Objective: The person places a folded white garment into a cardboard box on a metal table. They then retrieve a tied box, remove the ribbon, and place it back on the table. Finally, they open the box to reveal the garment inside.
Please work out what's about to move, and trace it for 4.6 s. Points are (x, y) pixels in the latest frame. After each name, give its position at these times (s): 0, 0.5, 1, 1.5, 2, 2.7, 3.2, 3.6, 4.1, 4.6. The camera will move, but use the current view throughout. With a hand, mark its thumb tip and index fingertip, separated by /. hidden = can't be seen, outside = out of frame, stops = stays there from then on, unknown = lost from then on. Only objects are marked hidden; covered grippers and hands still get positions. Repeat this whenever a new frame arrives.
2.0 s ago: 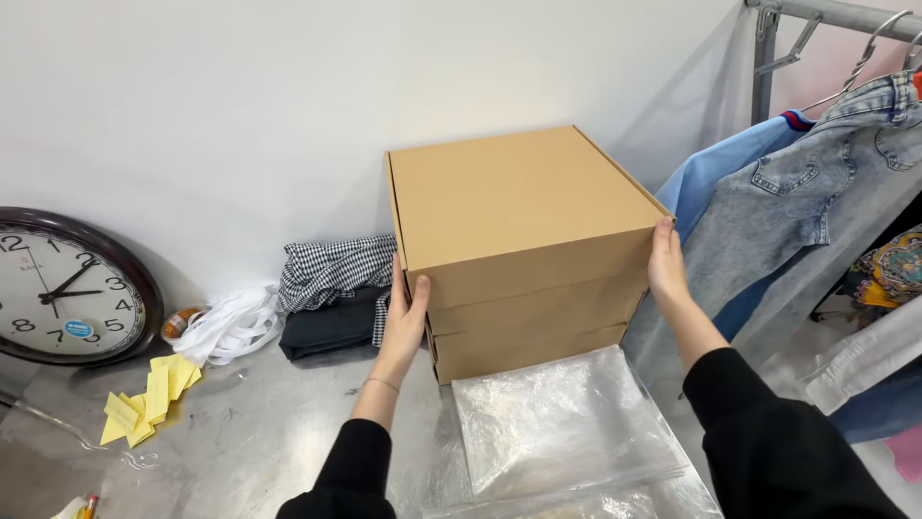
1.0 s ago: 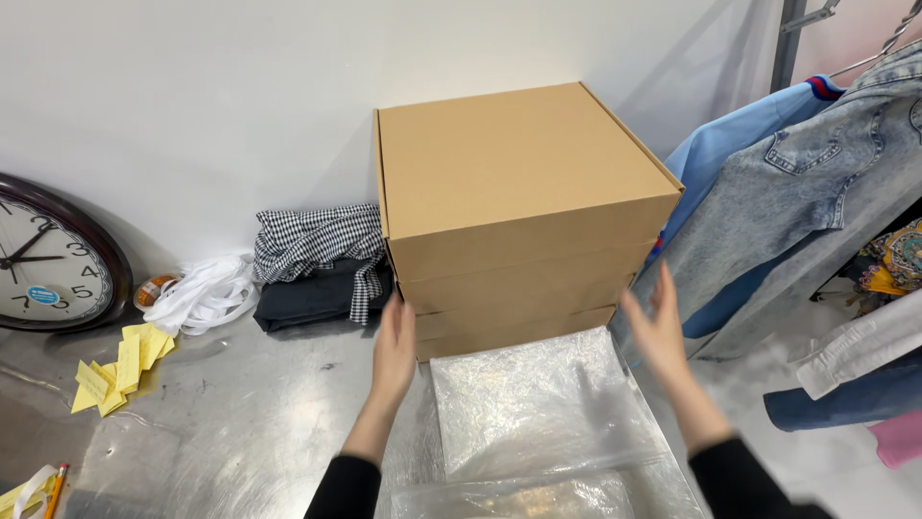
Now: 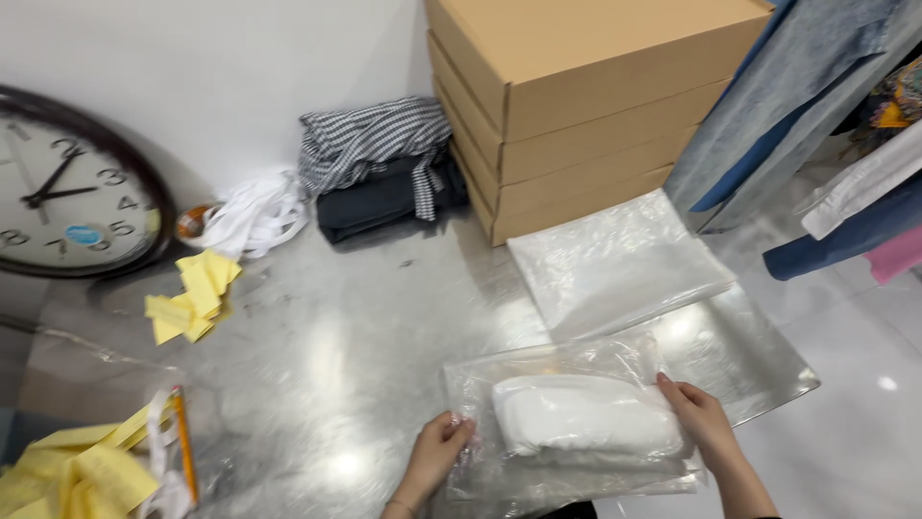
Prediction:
folded white garment: (586, 418) (428, 433) (424, 431) (375, 367) (381, 328) (369, 313) (371, 321) stops
clear plastic bag: (569, 425) (396, 454) (398, 454) (360, 443) (385, 392) (398, 384) (402, 410) (402, 410) (406, 421) (413, 417)
left hand: (473, 423)/(471, 430) (331, 482)/(307, 469) (411, 509)/(419, 485) (323, 307)/(318, 308) (418, 371)/(414, 327) (413, 305)/(377, 264) outside/(339, 489) outside outside outside
right hand: (659, 377)/(652, 394) (479, 363)/(486, 381) (505, 362)/(493, 382) (492, 392)/(489, 382) (469, 414)/(488, 385) (497, 431)/(516, 401) (509, 416)/(522, 392) (392, 511)/(391, 491) outside outside

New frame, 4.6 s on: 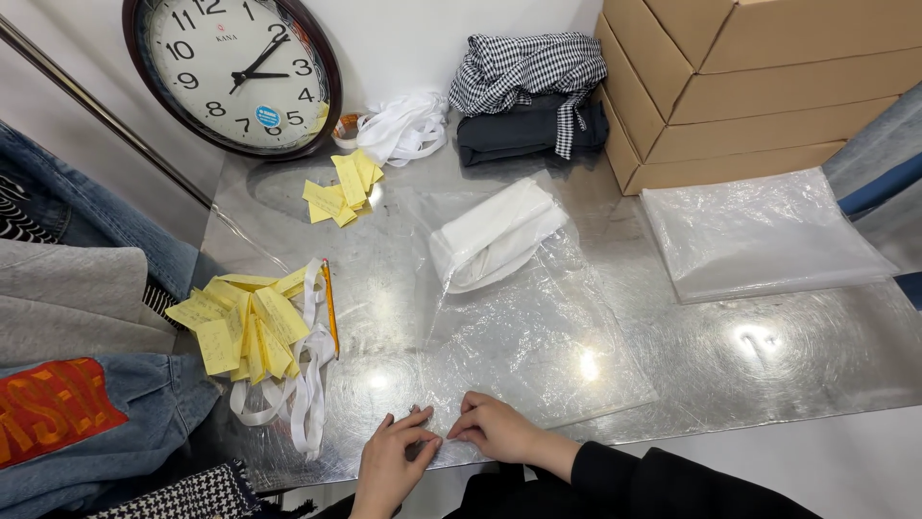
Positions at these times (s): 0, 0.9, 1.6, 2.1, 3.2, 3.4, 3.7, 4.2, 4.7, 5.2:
folded white garment: (497, 235) (497, 235) (506, 247) (492, 251) (789, 390) (675, 316) (583, 281) (535, 196) (542, 114) (544, 107)
clear plastic bag: (526, 324) (527, 319) (524, 306) (569, 317) (490, 234) stops
left hand: (438, 441)/(439, 443) (547, 394)/(535, 394) (607, 368)/(595, 379) (445, 330)/(431, 339) (420, 245)/(392, 235) (506, 226)/(543, 259) (476, 193)/(520, 225) (481, 189)/(465, 172) (504, 96)/(479, 114) (506, 100)/(476, 116)
right hand: (459, 436)/(447, 438) (654, 361)/(653, 351) (491, 244)/(533, 260) (483, 257)/(509, 240) (912, 441)/(826, 368) (796, 348)/(713, 289) (653, 260)/(602, 251) (615, 153)/(579, 173) (586, 110)/(610, 97) (577, 119)/(616, 96)

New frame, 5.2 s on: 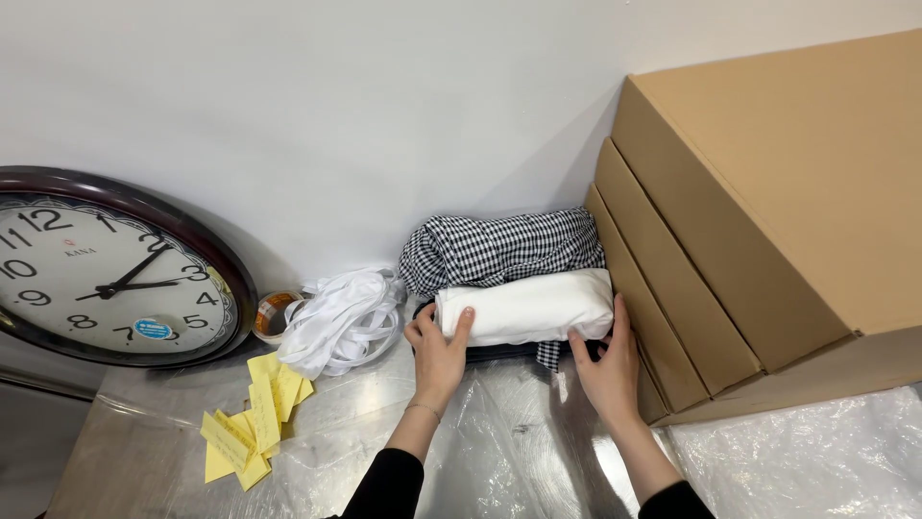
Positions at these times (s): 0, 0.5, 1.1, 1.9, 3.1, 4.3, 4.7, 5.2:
clear plastic bag: (468, 450) (468, 450) (468, 450) (468, 450) outside outside outside outside
left hand: (470, 307)/(434, 310) (473, 310)/(498, 274) (497, 334)/(490, 290) outside outside outside outside outside
right hand: (570, 333)/(620, 296) (540, 315)/(544, 276) (560, 333)/(557, 287) outside outside outside outside outside

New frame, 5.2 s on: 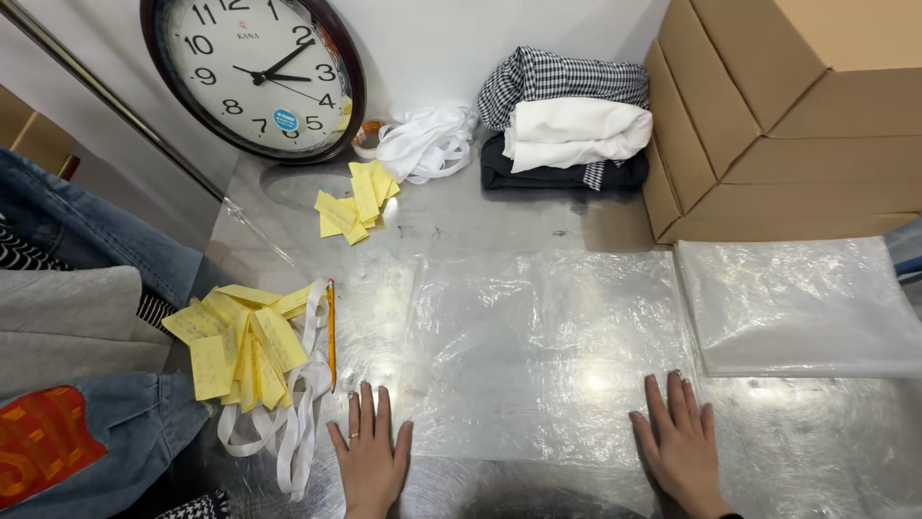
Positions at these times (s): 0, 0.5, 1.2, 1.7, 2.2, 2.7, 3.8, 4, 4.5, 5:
clear plastic bag: (540, 358) (541, 347) (545, 352) (539, 362) (536, 364) (541, 368) (605, 393) (597, 391) (601, 390) (606, 394)
left hand: (409, 424)/(382, 386) (544, 302)/(543, 270) (446, 300)/(423, 275) (440, 394)/(415, 360) (410, 397)/(387, 381) (420, 381)/(408, 346) (606, 368)/(598, 331) (561, 356)/(558, 319) (549, 354)/(539, 318) (612, 333)/(610, 293)
right hand: (634, 418)/(649, 375) (551, 297)/(545, 265) (611, 293)/(620, 271) (641, 411)/(646, 374) (672, 420)/(676, 391) (665, 424)/(668, 398) (681, 429)/(681, 415) (678, 420)/(661, 400) (679, 414)/(680, 415) (618, 428)/(650, 394)

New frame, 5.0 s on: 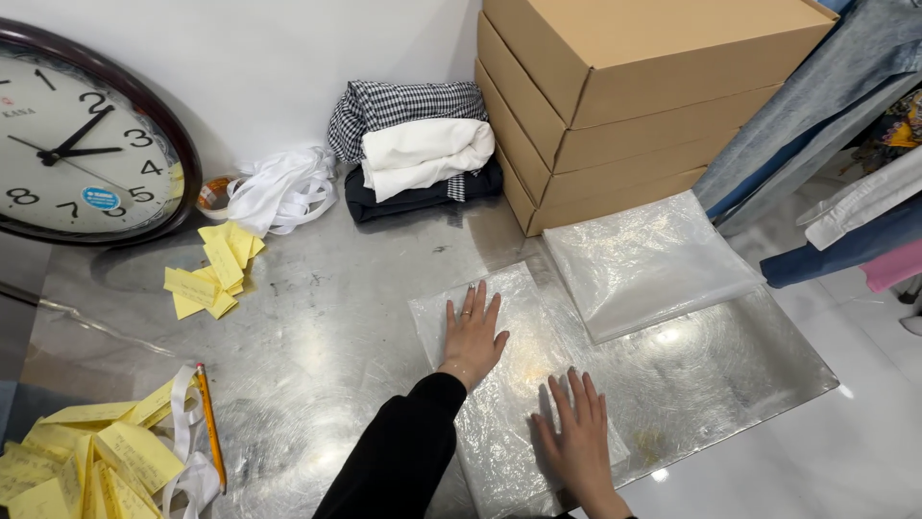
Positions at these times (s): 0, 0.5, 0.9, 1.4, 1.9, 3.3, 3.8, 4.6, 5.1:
clear plastic bag: (516, 389) (506, 391) (507, 390) (513, 394) (526, 393) (543, 408) (661, 311) (650, 277) (666, 279)
left hand: (507, 330)/(497, 294) (486, 361)/(473, 323) (505, 494)/(481, 424) outside/(502, 465) (550, 497)/(543, 493) (463, 338)/(460, 339) (533, 324)/(530, 318) (568, 315)/(552, 308) (528, 362)/(520, 352)
right hand: (535, 418)/(551, 376) (552, 437)/(564, 396) (555, 432)/(579, 386) (623, 482)/(625, 469) (587, 471)/(562, 490) (621, 490)/(611, 492) (781, 312)/(771, 314) (710, 255)/(712, 245) (739, 326)/(726, 322)

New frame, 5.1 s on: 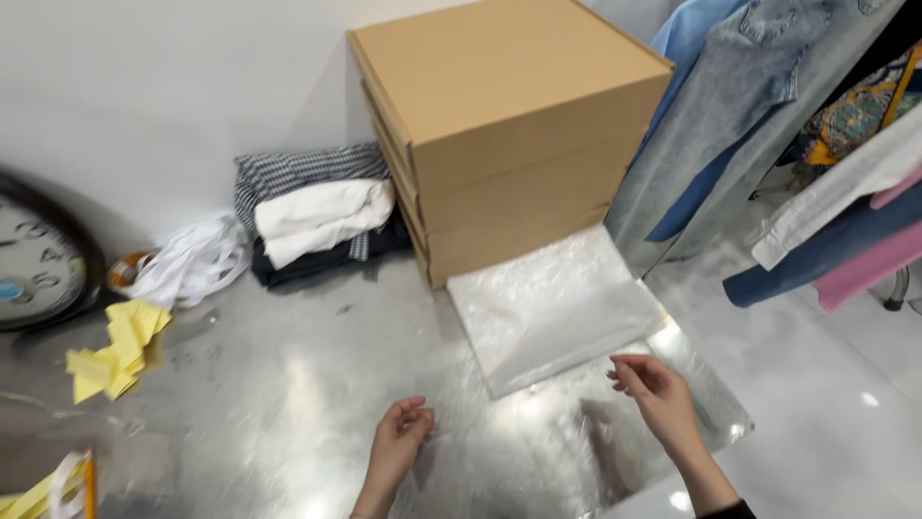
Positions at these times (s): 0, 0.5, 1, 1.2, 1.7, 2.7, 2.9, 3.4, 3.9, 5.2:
left hand: (428, 414)/(425, 403) (312, 515)/(317, 489) outside outside outside unknown
right hand: (621, 366)/(612, 362) (577, 444)/(566, 432) outside outside outside unknown

